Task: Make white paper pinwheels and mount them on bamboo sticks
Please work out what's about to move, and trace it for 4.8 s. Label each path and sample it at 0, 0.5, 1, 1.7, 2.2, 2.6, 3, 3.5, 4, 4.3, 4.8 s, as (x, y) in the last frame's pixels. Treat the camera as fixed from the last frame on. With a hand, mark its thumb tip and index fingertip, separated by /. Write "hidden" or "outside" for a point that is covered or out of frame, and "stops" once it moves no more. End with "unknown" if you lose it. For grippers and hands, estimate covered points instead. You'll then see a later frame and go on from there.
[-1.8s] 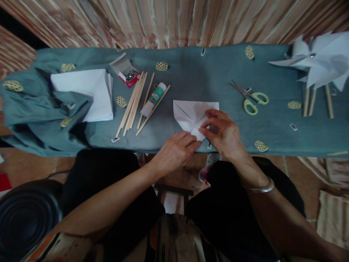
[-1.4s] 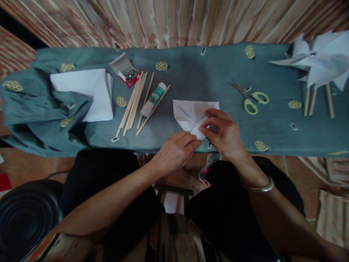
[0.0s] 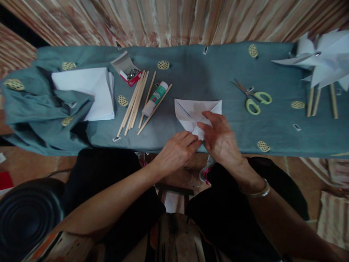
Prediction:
white paper pinwheel without a stick: (197, 121) (197, 120) (198, 120) (199, 120) (198, 118) (204, 123) (205, 125) (205, 124) (203, 123) stops
left hand: (196, 148)/(199, 145) (197, 150)/(195, 147) (195, 146)/(196, 144) (174, 119)/(183, 116) (200, 143)/(199, 141) (192, 143)/(192, 142) (192, 144)/(189, 145) (191, 148)/(191, 146) (199, 152)/(207, 144) (199, 151)/(205, 144) (200, 149)/(205, 144)
right hand: (203, 132)/(191, 127) (199, 135)/(187, 131) (212, 105)/(206, 97) (223, 118)/(225, 129) (229, 119)/(222, 123) (225, 137)/(217, 126) (225, 144)/(215, 138) (220, 146)/(217, 145) (209, 132)/(209, 134) stops

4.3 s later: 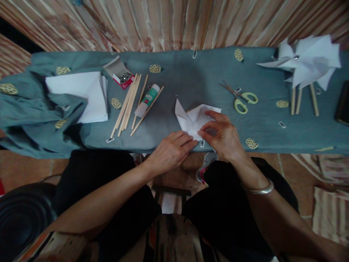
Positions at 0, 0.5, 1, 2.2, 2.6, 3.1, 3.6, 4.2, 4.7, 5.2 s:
left hand: (191, 150)/(197, 143) (191, 148)/(197, 143) (190, 148)/(196, 144) (191, 148)/(194, 144) (192, 148)/(193, 144) (193, 146)/(194, 142) (181, 130)/(186, 127) (198, 153)/(199, 146) (189, 143)/(190, 141) (188, 144)/(189, 142)
right hand: (200, 131)/(200, 133) (199, 131)/(200, 133) (199, 130)/(200, 132) (198, 131)/(184, 125) (196, 131)/(188, 133) (213, 110)/(206, 99) (220, 116)/(217, 109) (214, 130)/(215, 122) (221, 137)/(213, 128) (204, 133)/(200, 135)

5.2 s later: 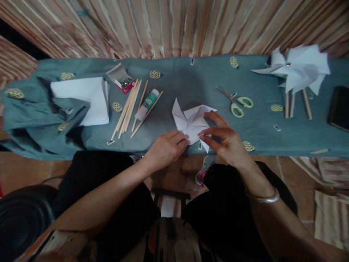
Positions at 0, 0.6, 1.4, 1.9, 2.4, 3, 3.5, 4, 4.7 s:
left hand: (186, 146)/(187, 144) (187, 146)/(190, 141) (187, 146)/(191, 142) (186, 146)/(191, 142) (187, 146)/(190, 142) (186, 146)/(191, 142) (186, 145)/(191, 140) (190, 144)/(193, 136) (190, 141)/(192, 137)
right hand: (201, 136)/(197, 138) (194, 129)/(192, 132) (193, 131)/(193, 133) (193, 130)/(189, 131) (194, 129)/(188, 130) (196, 133)/(186, 127) (196, 133)/(185, 124) (199, 132)/(186, 119) (202, 129)/(190, 121)

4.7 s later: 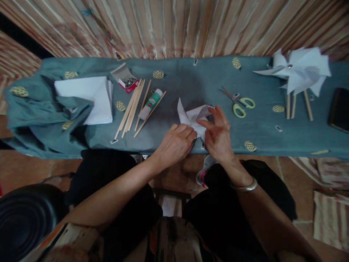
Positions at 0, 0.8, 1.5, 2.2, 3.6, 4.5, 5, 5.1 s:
white paper pinwheel without a stick: (193, 124) (192, 123) (192, 123) (190, 122) (191, 122) (192, 121) (196, 120) (197, 117)
left hand: (194, 141)/(195, 136) (194, 140)/(195, 136) (194, 139)/(194, 137) (193, 140)/(193, 136) (193, 139)/(194, 137) (191, 140)/(194, 134) (192, 137)/(193, 123) (187, 130)/(187, 116)
right hand: (205, 129)/(193, 121) (199, 131)/(186, 118) (202, 133)/(189, 121) (201, 131)/(186, 119) (202, 133)/(188, 123) (195, 123)/(206, 105) (200, 121)/(214, 103) (200, 120)/(215, 103)

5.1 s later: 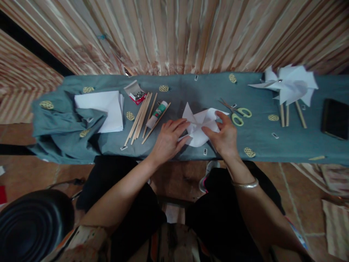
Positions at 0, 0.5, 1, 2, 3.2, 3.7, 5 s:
white paper pinwheel without a stick: (200, 126) (198, 124) (197, 125) (189, 123) (196, 130) (197, 131) (133, 79)
left hand: (191, 138)/(191, 125) (196, 129)/(193, 123) (197, 127)/(195, 125) (189, 124)/(187, 118) (196, 131)/(191, 130) (197, 132)/(192, 131) (134, 80)/(133, 79)
right hand: (203, 128)/(215, 112) (201, 125)/(211, 107) (200, 123)/(210, 103) (207, 146)/(202, 143) (203, 135)/(201, 138) (201, 135)/(201, 138) (203, 119)/(201, 117)

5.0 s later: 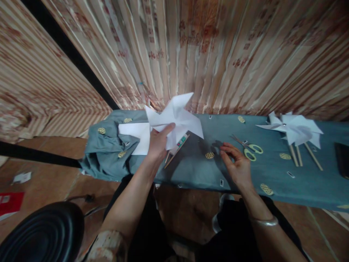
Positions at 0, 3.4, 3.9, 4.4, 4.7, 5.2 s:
white paper pinwheel without a stick: (174, 123) (145, 118) (147, 118) (151, 118) (166, 125) (200, 138)
small metal thumbtack: hidden hidden hidden hidden (197, 143) (220, 148)
left hand: (177, 125)/(173, 122) (146, 117)/(142, 113) (148, 119)/(145, 117) (152, 118)/(148, 115) (167, 124)/(164, 123) (201, 140)/(199, 138)

